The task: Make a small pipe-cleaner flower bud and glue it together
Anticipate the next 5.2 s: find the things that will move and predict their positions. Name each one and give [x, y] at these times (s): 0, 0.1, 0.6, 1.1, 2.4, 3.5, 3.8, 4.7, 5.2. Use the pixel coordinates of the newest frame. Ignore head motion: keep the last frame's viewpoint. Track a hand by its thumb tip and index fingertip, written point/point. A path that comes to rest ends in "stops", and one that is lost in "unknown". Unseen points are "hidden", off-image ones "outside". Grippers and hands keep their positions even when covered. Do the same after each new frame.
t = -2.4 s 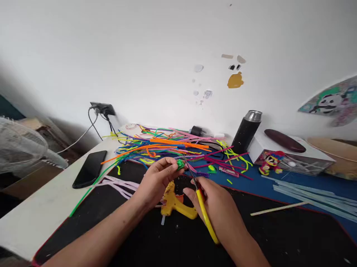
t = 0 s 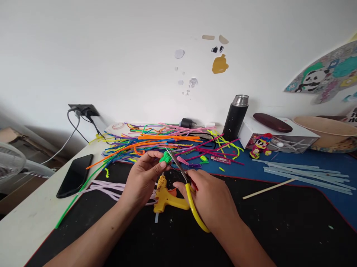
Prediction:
green pipe-cleaner bud: [166, 158] [166, 158] [166, 158] [166, 157] [164, 157] [165, 156] [167, 157] [177, 169] [176, 172]
scissors with yellow and red handles: [188, 186] [188, 186] [188, 186] [189, 186] [191, 185] [200, 173] [199, 175] [196, 177] [192, 180]
left hand: [168, 162]/[162, 157] [168, 162]/[162, 157] [168, 162]/[162, 156] [167, 162]/[162, 157] [163, 159]/[161, 155] [163, 157]/[163, 155] [166, 158]/[166, 155] [177, 172]/[178, 168] [176, 170]/[176, 169]
right hand: [177, 179]/[187, 184] [177, 179]/[187, 184] [177, 180]/[187, 185] [179, 184]/[187, 185] [186, 178]/[188, 186] [187, 165]/[193, 177] [186, 165]/[187, 172] [178, 172]/[180, 170] [176, 176]/[176, 172]

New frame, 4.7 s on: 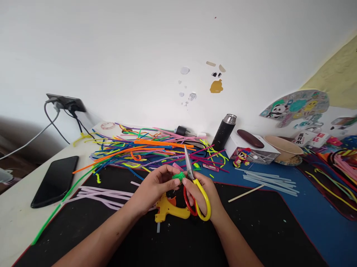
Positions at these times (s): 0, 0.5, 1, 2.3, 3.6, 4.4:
green pipe-cleaner bud: [179, 177] [179, 179] [178, 180] [175, 175] [165, 173] [166, 175]
scissors with yellow and red handles: [195, 183] [191, 186] [193, 185] [200, 178] [225, 196] [217, 199]
left hand: [183, 180]/[180, 175] [183, 177]/[179, 177] [187, 185]/[184, 178] [181, 176]/[179, 172] [171, 171]/[172, 170] [165, 168]/[169, 171]
right hand: [180, 179]/[179, 177] [178, 183]/[176, 179] [179, 182]/[179, 179] [188, 170]/[188, 174] [212, 196]/[223, 207] [209, 192]/[208, 191]

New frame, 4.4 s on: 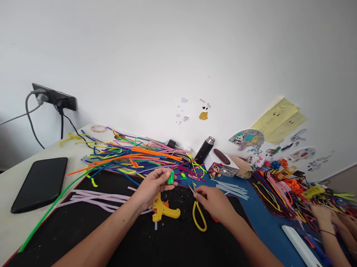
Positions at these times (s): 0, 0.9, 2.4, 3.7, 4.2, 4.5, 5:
left hand: [174, 172]/[171, 175] [174, 174]/[169, 173] [183, 183]/[175, 180] [182, 180]/[172, 177] [182, 179]/[174, 178] [179, 176]/[173, 172] [177, 175]/[173, 174]
right hand: [196, 194]/[194, 194] [173, 171]/[169, 171] [179, 174]/[175, 176] [182, 170]/[177, 177] [179, 172]/[175, 177] [179, 171]/[173, 174] [170, 181]/[169, 169]

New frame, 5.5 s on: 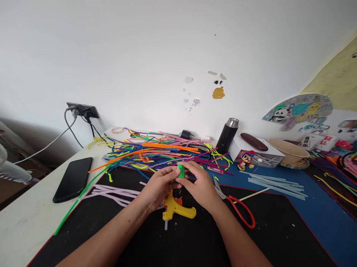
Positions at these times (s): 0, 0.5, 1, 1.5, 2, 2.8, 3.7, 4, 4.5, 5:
left hand: [183, 170]/[183, 173] [182, 169]/[181, 172] [185, 174]/[186, 174] [183, 171]/[187, 172] [183, 168]/[185, 176] [185, 175]/[184, 180] [179, 169]/[180, 172] [179, 168]/[177, 171] [180, 170]/[178, 169] [185, 174]/[180, 170]
right hand: [179, 176]/[175, 164] [179, 177]/[175, 165] [180, 177]/[174, 166] [178, 178]/[174, 166] [176, 180]/[174, 163] [178, 180]/[174, 165] [178, 176]/[177, 160] [177, 178]/[177, 159] [180, 172]/[179, 159] [182, 169]/[179, 166]

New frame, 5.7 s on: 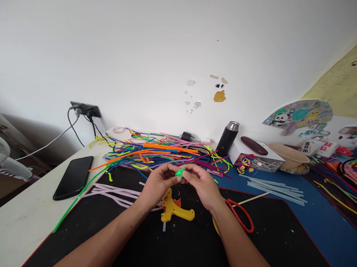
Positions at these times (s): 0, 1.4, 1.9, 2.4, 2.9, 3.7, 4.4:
left hand: [186, 180]/[180, 173] [185, 176]/[181, 172] [185, 177]/[180, 173] [186, 176]/[181, 173] [185, 175]/[180, 173] [182, 170]/[180, 169] [180, 171]/[179, 172]

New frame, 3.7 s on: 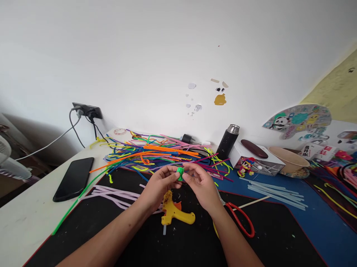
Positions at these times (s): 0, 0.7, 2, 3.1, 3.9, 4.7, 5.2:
left hand: [183, 173]/[180, 171] [181, 174]/[180, 174] [182, 179]/[183, 175] [155, 175]/[155, 176] [153, 179]/[152, 182] [149, 179]/[151, 183] [148, 190]/[148, 197]
right hand: [182, 174]/[182, 166] [179, 179]/[178, 167] [180, 175]/[178, 171] [181, 175]/[180, 173] [181, 176]/[180, 174] stops

